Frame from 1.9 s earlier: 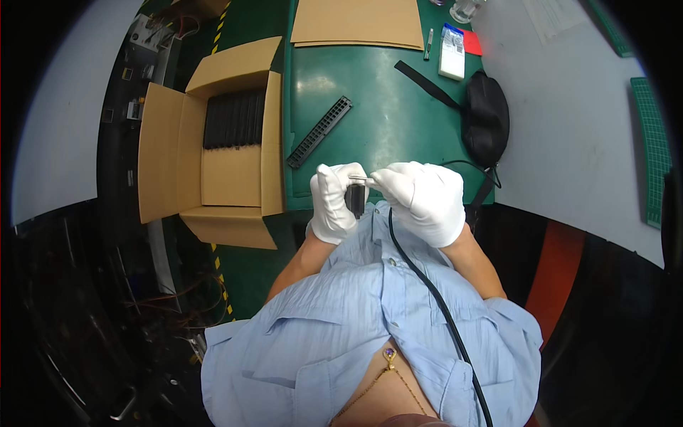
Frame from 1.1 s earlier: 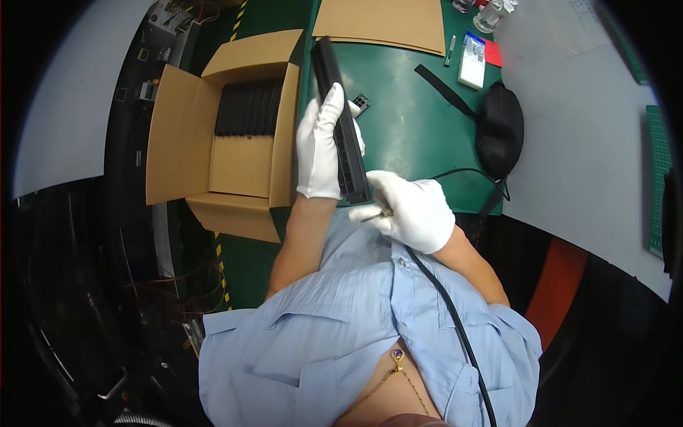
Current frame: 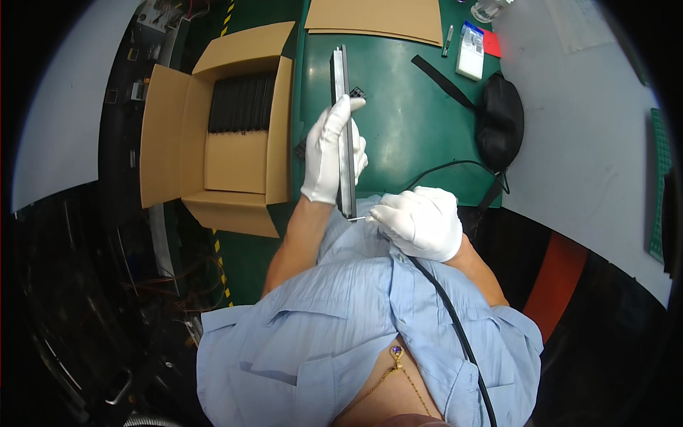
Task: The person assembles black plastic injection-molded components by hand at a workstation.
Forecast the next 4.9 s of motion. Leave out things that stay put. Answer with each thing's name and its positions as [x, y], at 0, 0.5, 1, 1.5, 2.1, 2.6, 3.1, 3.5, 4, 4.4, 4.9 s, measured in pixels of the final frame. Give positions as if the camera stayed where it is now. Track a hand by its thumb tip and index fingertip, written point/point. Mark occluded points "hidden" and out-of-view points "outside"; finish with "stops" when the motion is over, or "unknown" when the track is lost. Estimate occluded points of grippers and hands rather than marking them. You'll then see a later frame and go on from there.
black plastic grille: [344, 132] [361, 169] [375, 180] [387, 162] [363, 176] [364, 187] [313, 160] [324, 156] [359, 137] [410, 122] [420, 113]
black plastic grille: [320, 128] [320, 128] [320, 128] [320, 128] [320, 128] [320, 128] [320, 128] [320, 128] [320, 128] [338, 115] [338, 109]
thin metal scraping tool: [374, 218] [379, 184] [407, 121] [418, 112] [382, 192] [387, 163] [418, 163] [441, 168] [463, 174] [475, 176] [492, 187]
left hand: [339, 100]/[365, 106] [338, 141]/[362, 175] [353, 157]/[371, 199] [372, 137]/[395, 165] [326, 133]/[364, 178] [325, 139]/[363, 185] [211, 118]/[231, 157] [204, 127]/[233, 137] [248, 87]/[285, 79] [335, 133]/[317, 117] [339, 105]/[343, 105]
right hand: [382, 223]/[378, 212] [388, 188]/[388, 181] [412, 125]/[422, 125] [387, 124]/[389, 100] [402, 199]/[392, 189] [397, 173]/[393, 167] [394, 171]/[388, 171] [415, 165]/[403, 164] [436, 165]/[428, 162] [455, 162]/[450, 161] [468, 168]/[460, 164]

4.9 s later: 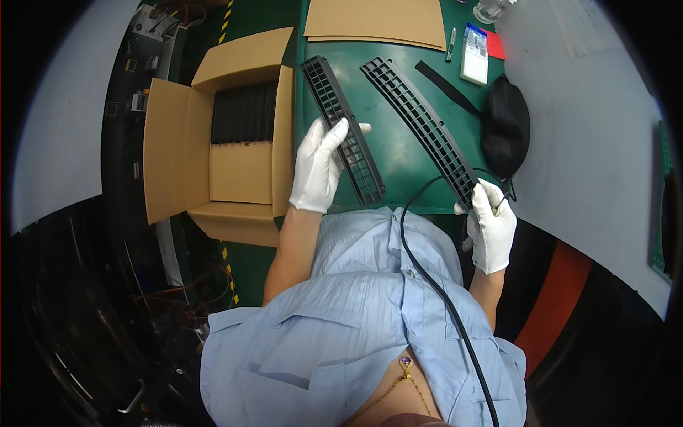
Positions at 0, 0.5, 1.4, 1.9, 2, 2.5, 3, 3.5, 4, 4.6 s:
black plastic grille: [427, 128] [382, 125] [326, 182] [351, 167] [354, 168] [358, 174] [381, 149] [420, 143] [413, 148] [382, 194]
black plastic grille: [344, 128] [329, 145] [300, 172] [336, 160] [338, 161] [345, 168] [342, 164] [336, 158] [337, 153] [375, 185]
thin metal scraping tool: [499, 203] [478, 191] [411, 113] [430, 107] stops
left hand: [344, 124]/[348, 123] [353, 161]/[340, 127] [313, 165]/[314, 150] [325, 147]/[342, 132] [328, 147]/[345, 132] [335, 149]/[355, 138] [297, 147]/[351, 135] [306, 150]/[352, 135] [346, 186]/[352, 131] [371, 185]/[405, 161]
right hand: [476, 185]/[467, 180] [450, 179]/[439, 173] [409, 116]/[405, 100] [436, 135]/[390, 182] [441, 140]/[391, 186] [440, 152]/[389, 191] [406, 202]/[402, 190] [438, 187]/[430, 184] [441, 179]/[425, 172] [443, 170]/[392, 192]

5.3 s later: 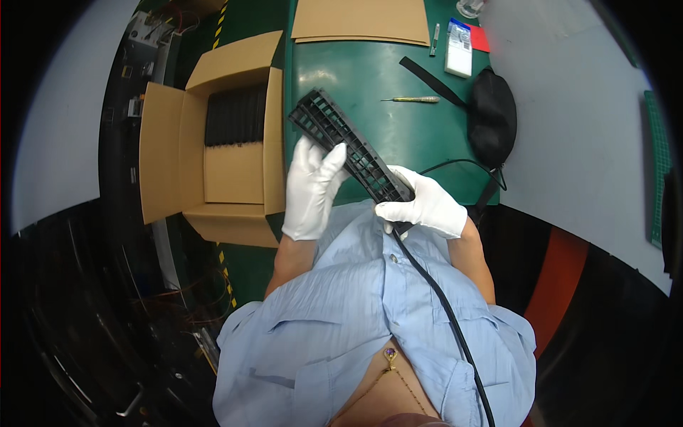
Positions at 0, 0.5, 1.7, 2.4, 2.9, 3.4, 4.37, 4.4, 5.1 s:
black plastic grille: [360, 155] [350, 176] [353, 175] [349, 175] [347, 173] [351, 172] stops
black plastic grille: [351, 162] [346, 180] [350, 178] [346, 181] [345, 179] [348, 178] [352, 186] [351, 186] [347, 183]
left hand: [338, 147]/[331, 122] [329, 151]/[323, 121] [322, 164]/[314, 124] [263, 157]/[309, 125] [241, 172]/[307, 130] [314, 178]/[310, 129] [310, 197]/[310, 134] [310, 198]/[310, 134] [283, 153]/[309, 123]
right hand: [376, 212]/[372, 180] [380, 228]/[369, 190] [397, 230]/[388, 174] [401, 232]/[396, 175] [407, 231]/[402, 174] [411, 227]/[407, 171] [411, 235]/[413, 180] [411, 235]/[414, 182] [405, 232]/[400, 187]

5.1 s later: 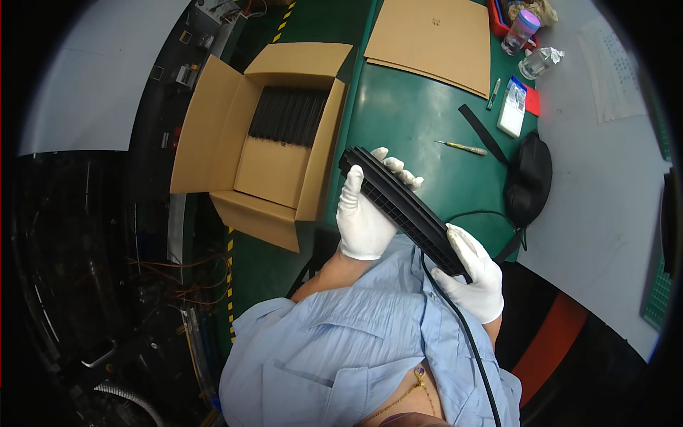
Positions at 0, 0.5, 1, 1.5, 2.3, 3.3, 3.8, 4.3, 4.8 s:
black plastic grille: [411, 209] [410, 202] [412, 185] [419, 191] [424, 200] [376, 172] [288, 169] [253, 130] [251, 122]
black plastic grille: [403, 216] [403, 208] [405, 187] [412, 193] [419, 200] [374, 175] [287, 171] [253, 132] [250, 122]
left hand: [355, 173]/[384, 151] [340, 158]/[393, 147] [380, 117]/[424, 136] [387, 123]/[433, 141] [406, 139]/[420, 151] [402, 167]/[380, 163] [294, 173]/[280, 166] [259, 140]/[247, 136] [249, 122]/[246, 119]
right hand: [439, 271]/[448, 231] [431, 280]/[445, 236] [424, 273]/[423, 235] [419, 264]/[429, 212] [420, 261]/[405, 248] [393, 218]/[403, 185] [373, 205]/[390, 175] [287, 129]/[276, 125] [257, 105]/[250, 105]

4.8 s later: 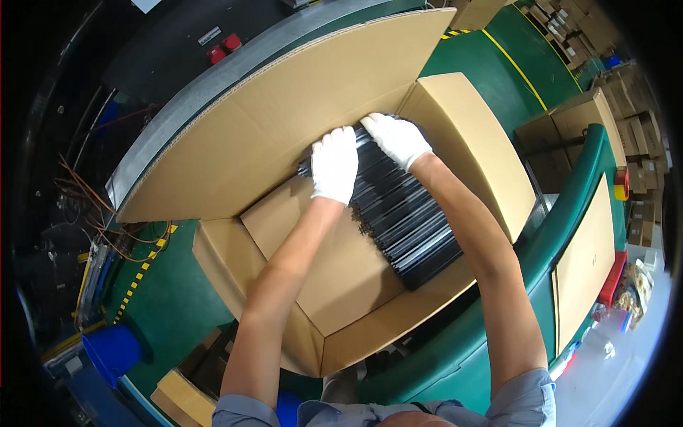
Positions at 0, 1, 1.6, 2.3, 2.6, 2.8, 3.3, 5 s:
black plastic grille: [344, 144] [357, 138] hidden hidden hidden hidden hidden hidden
black plastic grille: [341, 144] [355, 135] hidden hidden hidden hidden hidden hidden
left hand: [343, 146]/[342, 135] [342, 170]/[318, 155] [366, 196]/[336, 179] unknown
right hand: [376, 132]/[366, 121] [382, 140]/[388, 123] [485, 328]/[484, 311] unknown

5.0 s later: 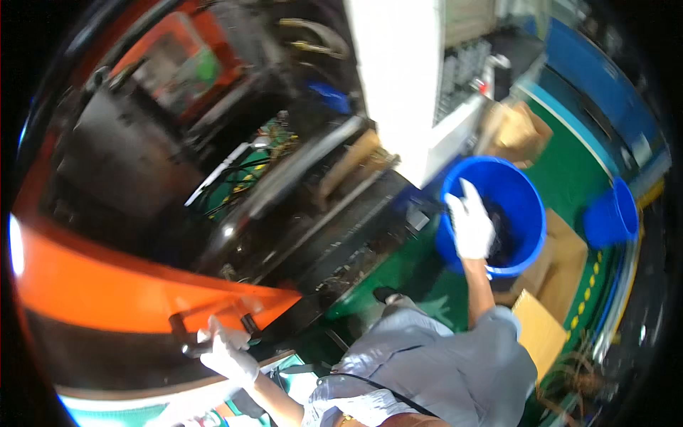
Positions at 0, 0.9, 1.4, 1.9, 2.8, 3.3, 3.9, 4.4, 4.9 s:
orange sliding machine door with window: [117, 336] [106, 400] [105, 405] outside [200, 148] [221, 151] [236, 208] stops
black plastic grille: hidden [163, 119] [198, 96] [198, 92] [515, 198] [533, 206] [256, 405] outside outside
black plastic grille: hidden hidden hidden [172, 96] [505, 144] [517, 175] [279, 360] outside outside
left hand: [212, 322]/[223, 341] [222, 337]/[232, 350] [224, 338]/[233, 352] [224, 336]/[232, 351] [409, 187]/[403, 184] [456, 145]/[431, 142] [300, 362]/[270, 349] outside outside
right hand: [443, 197]/[450, 183] [133, 101]/[140, 88] [151, 76]/[156, 68] [149, 82]/[152, 72] [557, 129]/[542, 94] [572, 147]/[551, 113] [286, 376]/[254, 344] outside [250, 415]/[244, 408]

